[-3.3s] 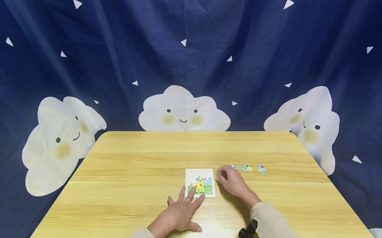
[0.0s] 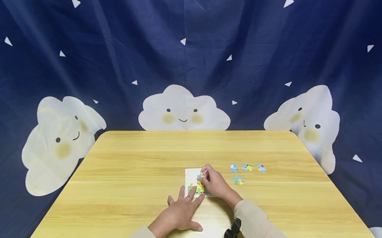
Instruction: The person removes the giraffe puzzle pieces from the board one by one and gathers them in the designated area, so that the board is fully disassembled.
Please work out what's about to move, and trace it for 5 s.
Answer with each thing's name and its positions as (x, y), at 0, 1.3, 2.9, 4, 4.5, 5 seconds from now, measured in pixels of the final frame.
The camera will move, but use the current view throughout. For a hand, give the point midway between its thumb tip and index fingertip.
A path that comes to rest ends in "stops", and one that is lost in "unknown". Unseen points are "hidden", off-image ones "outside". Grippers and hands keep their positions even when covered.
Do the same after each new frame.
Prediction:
yellow giraffe body puzzle piece: (201, 179) (231, 175) (251, 179) stops
right hand: (200, 177) (229, 173) (252, 178) (247, 174) (229, 172) (210, 177)

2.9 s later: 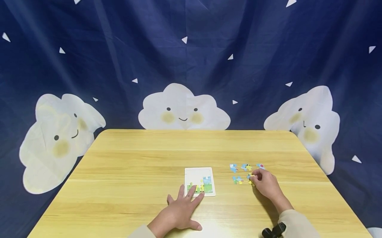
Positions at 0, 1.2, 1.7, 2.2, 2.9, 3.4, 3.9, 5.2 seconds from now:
right hand: (252, 178) (247, 173) (229, 172) (210, 177) (203, 182) (203, 183) unknown

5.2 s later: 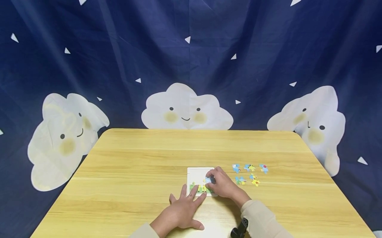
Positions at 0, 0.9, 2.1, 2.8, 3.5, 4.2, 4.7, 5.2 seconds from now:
light blue sky puzzle piece: (209, 180) (209, 180) (245, 173) (272, 180) (268, 180) stops
right hand: (205, 183) (206, 183) (241, 173) (269, 180) (270, 179) (244, 170) (209, 176) (194, 186)

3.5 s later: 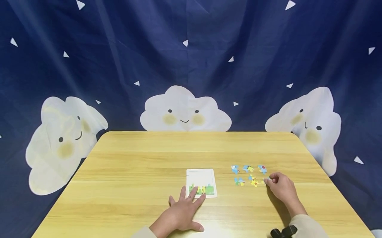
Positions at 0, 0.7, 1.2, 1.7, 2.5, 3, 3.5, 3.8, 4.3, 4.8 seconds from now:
green corner puzzle piece with yellow patch: (191, 189) (191, 189) (191, 189) (191, 189) (192, 189) (191, 190) (196, 186) (205, 187) (222, 192) (239, 196)
right hand: (269, 180) (243, 171) (208, 177) (193, 188) (194, 188) (193, 189) (198, 186) (206, 186) (221, 190) (239, 193)

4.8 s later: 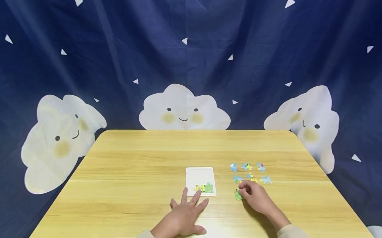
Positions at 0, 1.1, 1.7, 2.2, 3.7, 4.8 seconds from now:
giraffe legs puzzle piece: (200, 188) (200, 188) (200, 188) (198, 188) (218, 181) (254, 191)
right hand: (238, 191) (227, 183) (201, 186) (199, 188) (216, 182) (253, 191)

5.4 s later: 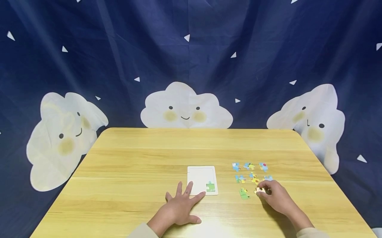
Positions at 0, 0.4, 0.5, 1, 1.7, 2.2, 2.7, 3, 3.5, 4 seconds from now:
green grass corner puzzle piece: (210, 187) (210, 187) (210, 187) (210, 187) (210, 187) (211, 187) (211, 185) (222, 184) (264, 186) hidden
right hand: (257, 193) (257, 191) (256, 189) (245, 185) (214, 186) (210, 188) (210, 183) (222, 181) (262, 182) unknown

